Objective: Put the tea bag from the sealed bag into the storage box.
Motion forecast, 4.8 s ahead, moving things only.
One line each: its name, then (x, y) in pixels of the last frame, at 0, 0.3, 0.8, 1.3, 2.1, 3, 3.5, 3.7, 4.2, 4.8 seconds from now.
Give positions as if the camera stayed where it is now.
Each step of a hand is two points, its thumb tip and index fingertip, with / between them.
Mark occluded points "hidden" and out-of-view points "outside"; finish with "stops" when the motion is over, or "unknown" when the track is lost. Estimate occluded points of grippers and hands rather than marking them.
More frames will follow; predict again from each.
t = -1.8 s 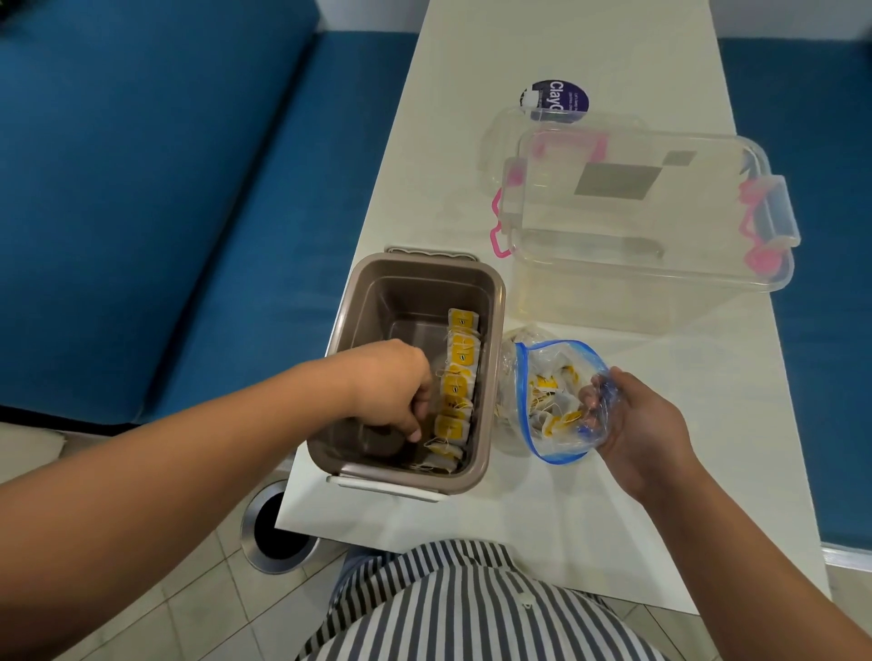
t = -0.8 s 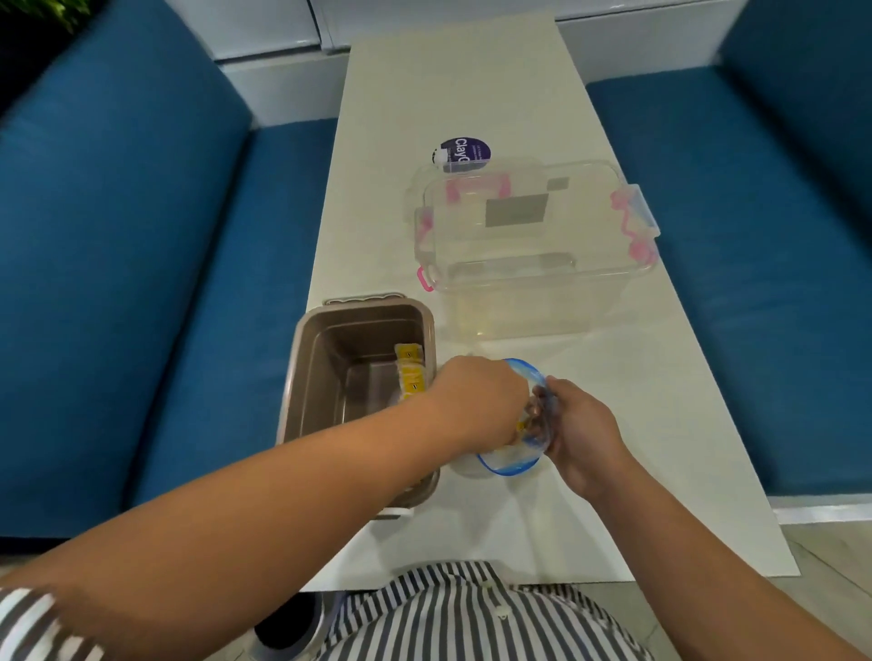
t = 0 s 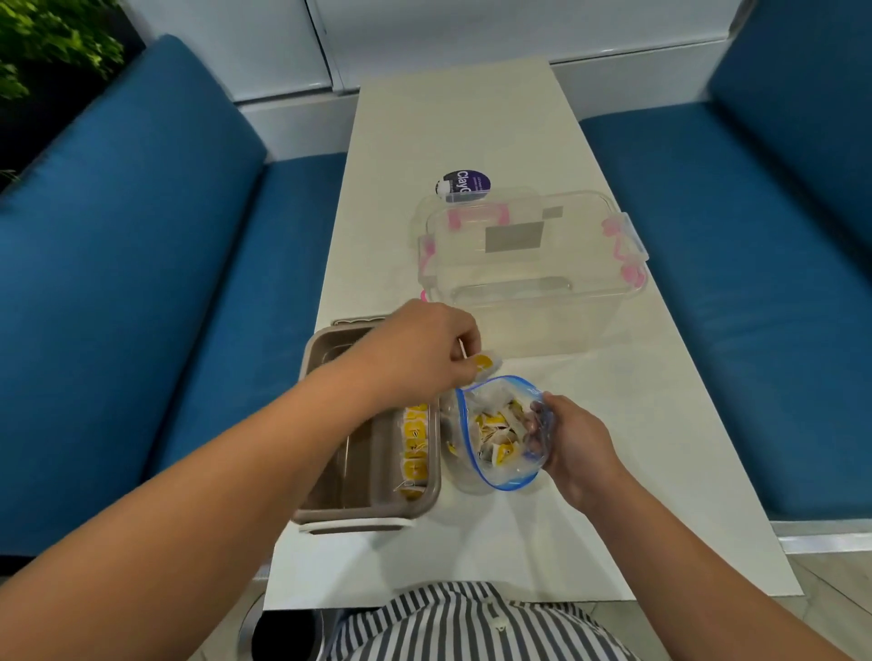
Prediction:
clear zip bag with blue seal: (496, 433) (495, 434) (495, 434) (492, 435) (493, 434) (492, 433) (493, 434) (491, 434) (498, 450) (515, 467)
tea bag with yellow tag: (484, 364) (402, 350) (392, 376) (387, 382) (374, 374) (386, 377) stops
left hand: (475, 362)/(474, 358) (393, 336)/(392, 340) (364, 371)/(371, 374) (361, 371)/(357, 369) (339, 355)/(342, 355) (366, 400)/(365, 409) (373, 403)/(374, 413) (368, 372)/(366, 385) (492, 396)/(494, 397) (502, 461)/(502, 454)
right hand: (539, 399)/(526, 409) (536, 402)/(522, 412) (539, 406)/(518, 414) (536, 406)/(515, 413) (534, 404)/(514, 411) (532, 406)/(513, 412) (532, 406)/(514, 414) (532, 407)/(513, 412) (535, 416)/(518, 422) (547, 432)/(534, 435)

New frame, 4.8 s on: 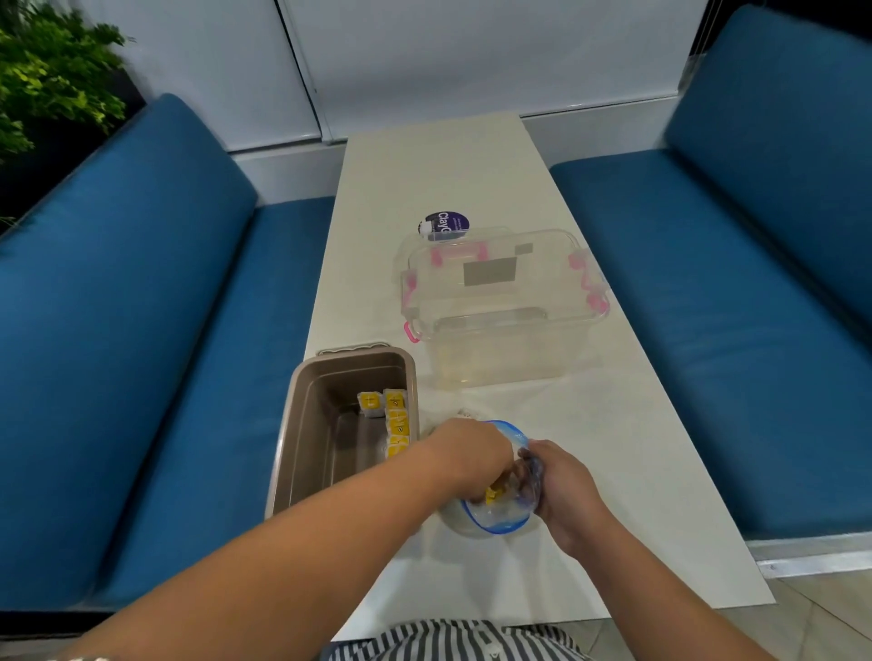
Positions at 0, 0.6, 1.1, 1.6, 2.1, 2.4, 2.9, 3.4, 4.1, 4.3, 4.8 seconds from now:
clear zip bag with blue seal: (497, 488) (489, 489) (486, 454) (483, 444) (482, 446) (482, 446) (482, 449) (481, 450) (534, 455) (545, 468) (559, 458)
tea bag with yellow tag: hidden hidden (469, 389) (354, 393) (372, 422) (374, 414) stops
left hand: (484, 482)/(485, 475) (496, 438)/(513, 446) (459, 377)/(462, 379) (347, 392)/(361, 383) (362, 422)/(361, 416) (354, 410)/(361, 408) (357, 429)/(354, 432) (364, 424)/(360, 438) (504, 426)/(486, 413) (503, 443)/(501, 452) (536, 423)/(538, 436)
right hand: (527, 453)/(514, 455) (532, 451)/(524, 460) (526, 433)/(516, 423) (524, 435)/(515, 439) (519, 432)/(510, 436) (519, 435)/(510, 435) (520, 438)/(510, 437) (519, 441)/(509, 438) (558, 457)/(550, 451) (571, 467)/(563, 463) (600, 453)/(585, 449)

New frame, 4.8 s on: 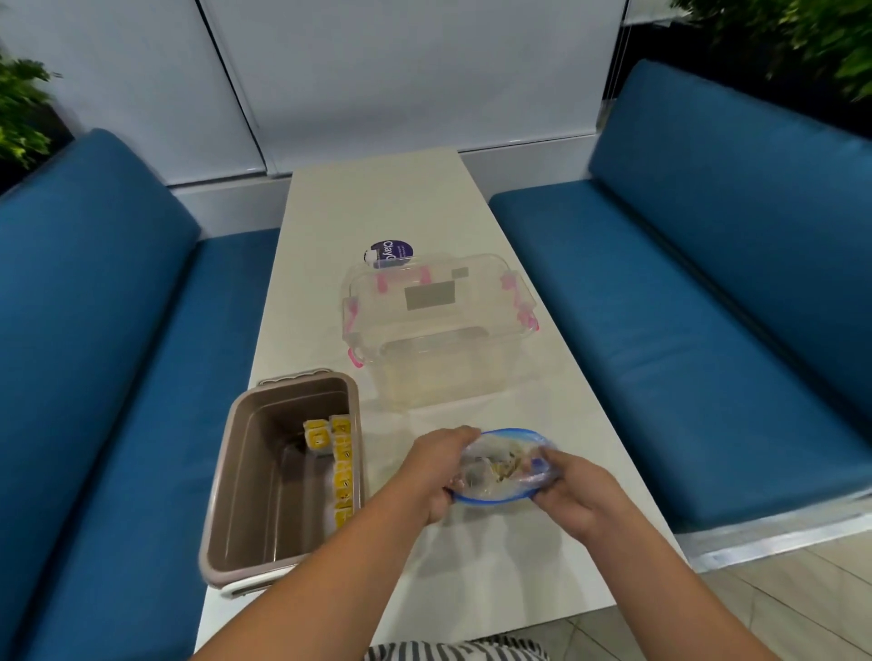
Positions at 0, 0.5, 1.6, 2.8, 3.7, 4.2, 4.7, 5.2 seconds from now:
clear zip bag with blue seal: (500, 467) (497, 473) (488, 480) (450, 467) (428, 460) stops
tea bag with yellow tag: hidden hidden hidden (415, 390) (308, 460) (315, 450) (319, 446) (320, 444)
left hand: (477, 436)/(479, 448) (468, 418)/(473, 442) (468, 445)/(460, 448) (414, 395)/(414, 378) (296, 445)/(299, 448) (305, 434)/(316, 437) (306, 431)/(317, 429) (409, 381)/(410, 372)
right hand: (537, 459)/(525, 457) (526, 439)/(510, 460) (509, 440)/(501, 462) (495, 436)/(491, 449) (468, 442)/(464, 455) (469, 438)/(462, 453) (467, 438)/(457, 444) (468, 439)/(463, 455)

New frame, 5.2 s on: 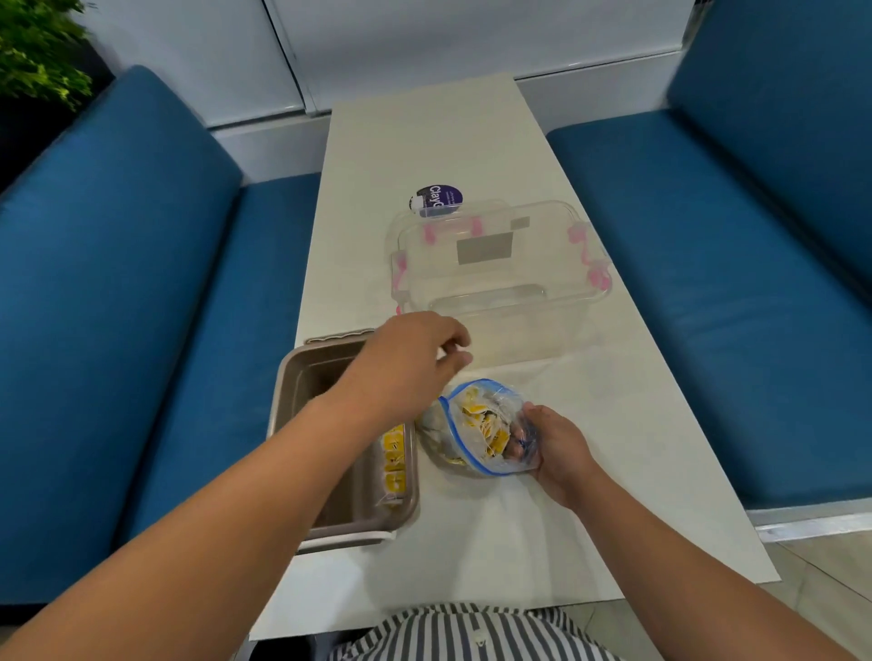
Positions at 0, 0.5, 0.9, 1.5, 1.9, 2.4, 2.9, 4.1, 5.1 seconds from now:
clear zip bag with blue seal: (477, 428) (494, 452) (494, 455) (485, 448) (476, 430) (480, 429) (482, 433) (520, 453) (557, 453)
tea bag with yellow tag: hidden hidden hidden (511, 411) (472, 351) (352, 420) (368, 419) stops
left hand: (468, 349)/(468, 338) (499, 416)/(509, 428) (499, 428)/(500, 437) (502, 398)/(517, 402) (458, 343)/(464, 346) (343, 408)/(347, 410) (359, 391)/(362, 396) (510, 406)/(516, 406) (536, 430)/(562, 427)
right hand: (523, 407)/(517, 425) (525, 409)/(510, 427) (524, 406)/(512, 428) (527, 409)/(526, 427) (526, 408)/(527, 428) (529, 410)/(529, 427) (528, 419)/(522, 437) (558, 416)/(557, 433) (572, 405)/(571, 425)

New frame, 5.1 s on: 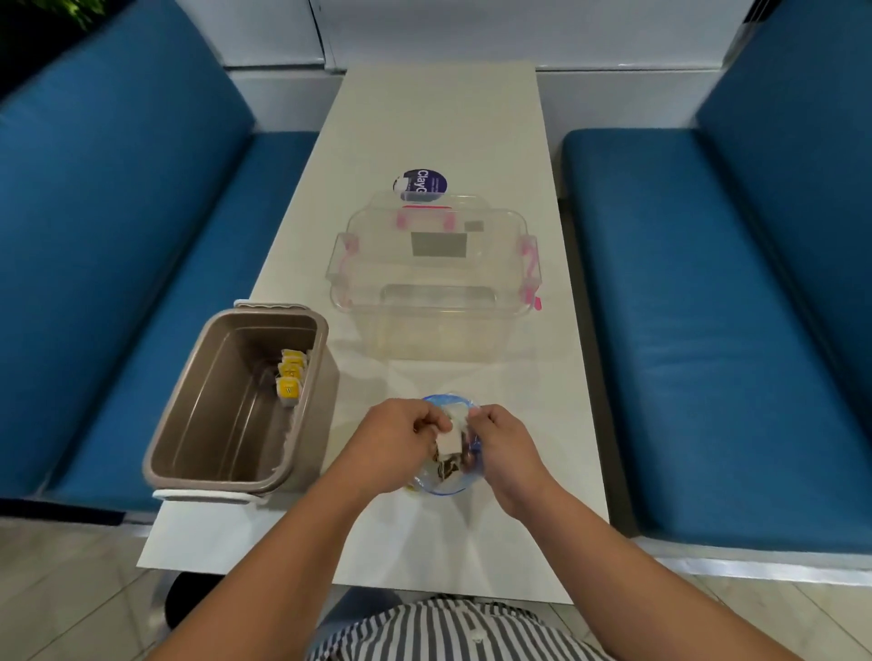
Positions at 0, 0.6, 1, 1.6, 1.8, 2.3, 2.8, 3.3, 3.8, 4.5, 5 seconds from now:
clear zip bag with blue seal: (447, 452) (434, 443) (427, 438) (409, 427) (402, 421) (397, 419) (398, 420) (397, 421) (409, 433) (400, 429) (394, 429)
tea bag with yellow tag: hidden hidden hidden (410, 362) (347, 331) (263, 403) (281, 388) stops
tea bag with yellow tag: hidden hidden hidden hidden hidden hidden hidden (405, 420) (410, 426) (411, 392) (411, 372)
left hand: (424, 429)/(448, 430) (434, 432)/(422, 424) (420, 419)/(420, 417) (404, 362)/(411, 354) (338, 324)/(339, 320) (256, 390)/(270, 391) (266, 378)/(277, 385) (303, 320)/(303, 321) (388, 426)/(404, 416) (403, 377)/(404, 384) (395, 356)/(399, 359)
right hand: (473, 411)/(466, 430) (465, 406)/(459, 424) (456, 406)/(449, 422) (452, 397)/(444, 413) (448, 398)/(442, 409) (444, 397)/(436, 408) (445, 398)/(437, 411) (445, 401)/(436, 412) (446, 402)/(438, 415) (445, 399)/(434, 411) (441, 403)/(431, 411)

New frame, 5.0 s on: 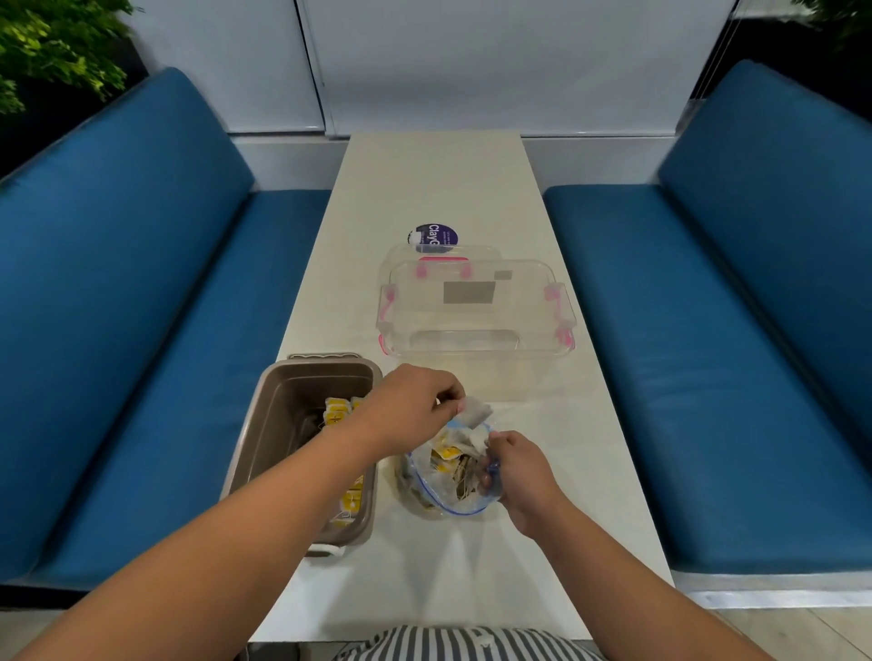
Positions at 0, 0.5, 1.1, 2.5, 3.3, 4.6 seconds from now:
clear zip bag with blue seal: (450, 472) (443, 464) (438, 459) (437, 465) (485, 486) (481, 484)
tea bag with yellow tag: (471, 413) (397, 324) (318, 410) (329, 469) stops
left hand: (460, 399)/(461, 401) (376, 309)/(382, 307) (310, 397)/(310, 400) (382, 386)/(385, 390) (474, 456)/(466, 459) (480, 462)/(479, 437)
right hand: (492, 443)/(485, 452) (488, 438)/(481, 448) (478, 436)/(466, 446) (481, 445)/(473, 456) (500, 453)/(501, 461) (507, 450)/(500, 457)

